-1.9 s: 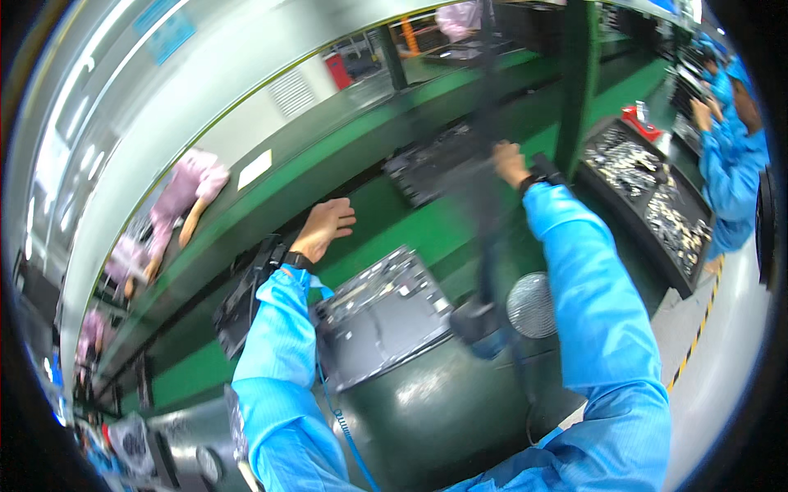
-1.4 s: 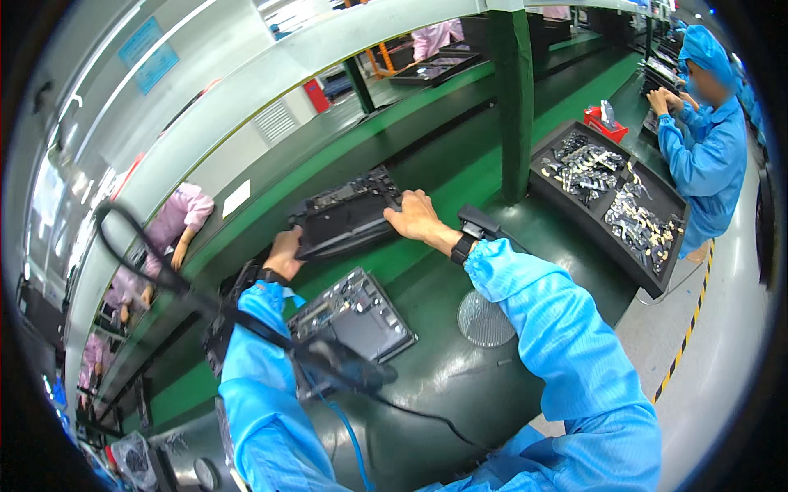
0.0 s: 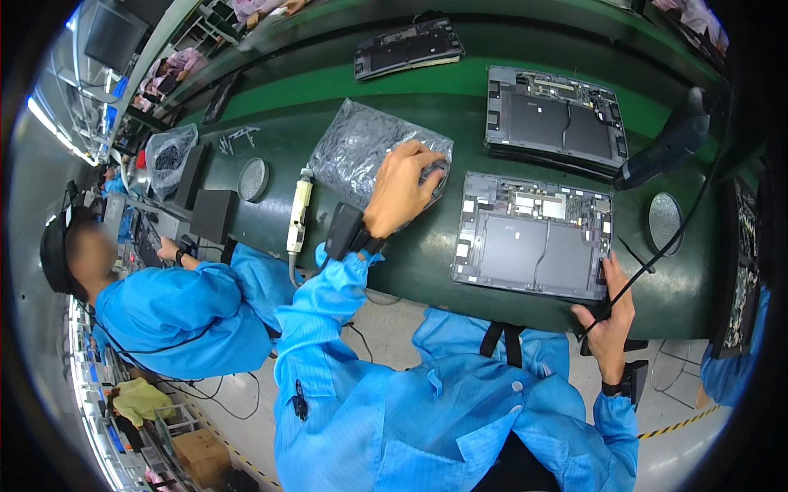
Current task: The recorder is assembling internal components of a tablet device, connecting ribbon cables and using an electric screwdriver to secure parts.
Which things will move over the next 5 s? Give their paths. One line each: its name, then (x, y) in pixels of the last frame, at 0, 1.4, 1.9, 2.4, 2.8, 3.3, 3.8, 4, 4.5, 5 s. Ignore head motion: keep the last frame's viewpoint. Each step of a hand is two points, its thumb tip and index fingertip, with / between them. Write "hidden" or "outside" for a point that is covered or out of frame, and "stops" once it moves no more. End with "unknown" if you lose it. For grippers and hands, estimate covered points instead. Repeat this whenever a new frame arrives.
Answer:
black electric screwdriver: (671, 145) (671, 145) (671, 145) (671, 145) (671, 145) (671, 145) (671, 145) (671, 145) (671, 145) (693, 149)
left hand: (441, 173)/(440, 157) (560, 193)/(559, 193) (562, 255)/(574, 249) (567, 227)/(575, 215) (578, 227)/(585, 218) (567, 247)/(578, 220) (563, 250)/(576, 218) stops
right hand: (572, 307)/(609, 257) (581, 220)/(587, 199) (585, 251)/(587, 242) (607, 225)/(608, 213) (596, 228)/(600, 216) (595, 235)/(595, 222) (597, 232)/(596, 217) (596, 233)/(595, 220) (597, 235)/(595, 219) (678, 206)/(687, 168)

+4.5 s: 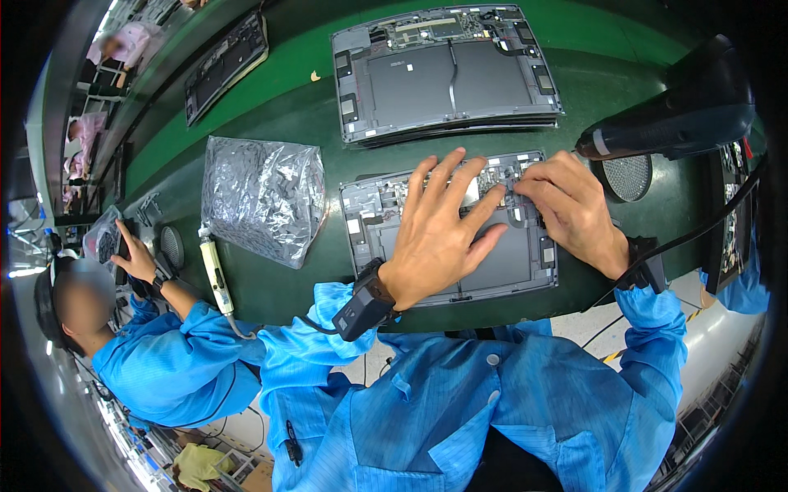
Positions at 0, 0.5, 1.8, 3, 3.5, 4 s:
black electric screwdriver: (677, 117) (671, 114) (715, 142) (626, 116) (605, 111) (592, 119)
left hand: (493, 229)/(503, 190) (494, 229)/(509, 189) (468, 228)/(496, 191) (492, 225)/(505, 188) stops
right hand: (534, 200)/(526, 185) (646, 170)/(652, 101) (707, 120)/(693, 119) (563, 115)/(543, 91) (552, 116)/(530, 98) (524, 110)/(518, 125)

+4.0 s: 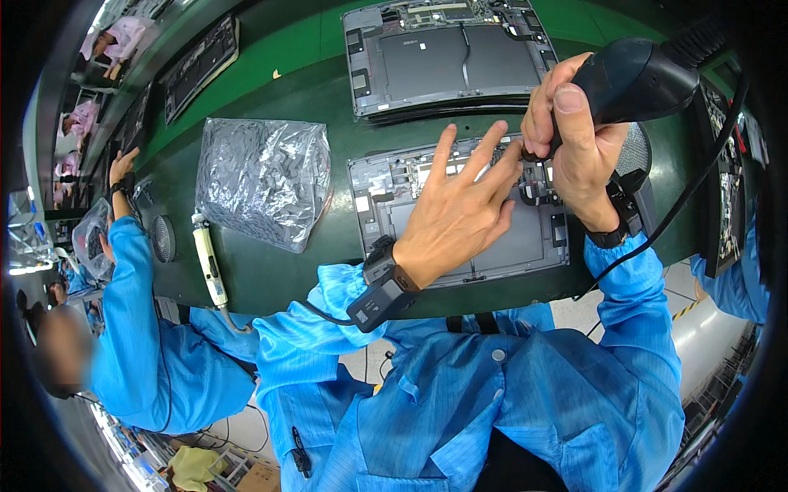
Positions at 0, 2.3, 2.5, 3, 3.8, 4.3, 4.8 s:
black electric screwdriver: (609, 91) (723, 159) (708, 138) (662, 124) (639, 121) (635, 120) (633, 113)
left hand: (505, 206)/(518, 165) (487, 212)/(507, 176) (499, 210)/(512, 176) (516, 211)/(532, 177) (521, 212)/(535, 176) (525, 211)/(535, 175) unknown
right hand: (547, 80)/(540, 96) (733, 146)/(713, 124) (716, 123)/(690, 101) (634, 110)/(610, 88) (633, 114)/(602, 90) (604, 108)/(587, 101) (595, 96)/(586, 89)

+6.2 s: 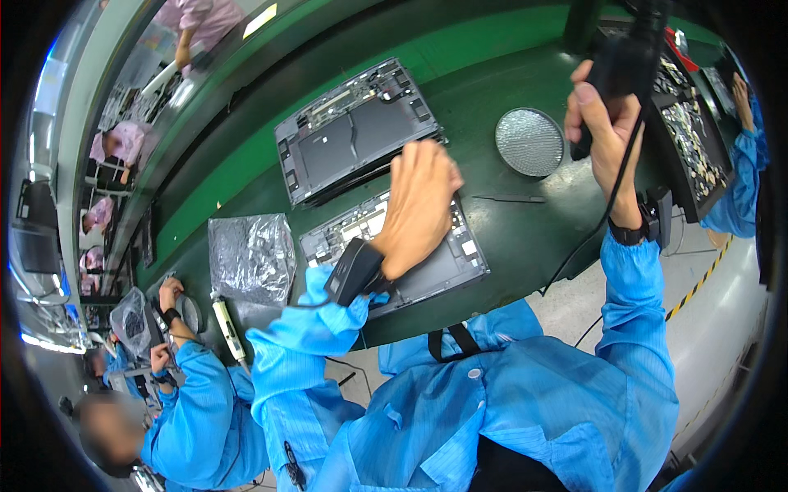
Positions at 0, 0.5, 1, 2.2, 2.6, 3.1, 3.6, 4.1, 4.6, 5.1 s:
black electric screwdriver: (616, 84) (556, 56) (423, 96) stops
left hand: (452, 183)/(455, 176) (487, 129)/(480, 125) (379, 198)/(374, 191) (399, 195)/(397, 190) (396, 223)/(390, 209) (387, 225)/(377, 201) (389, 224)/(381, 201) stops
right hand: (575, 81)/(571, 77) (524, 67)/(525, 59) (402, 209)/(385, 195) (401, 191)/(396, 183) (407, 197)/(402, 189) (397, 192)/(391, 187) (397, 188)/(389, 184) (392, 186)/(389, 182) (391, 182)/(394, 176) (393, 184)/(394, 178)

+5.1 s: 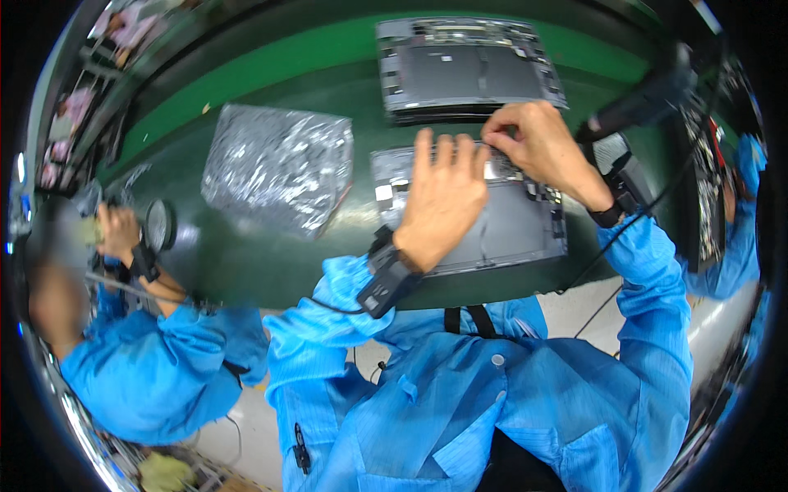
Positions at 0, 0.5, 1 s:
black tweezers: hidden (587, 194) (516, 121)
right hand: (496, 138)/(494, 132) (603, 209)/(605, 196) (499, 136)/(497, 125)

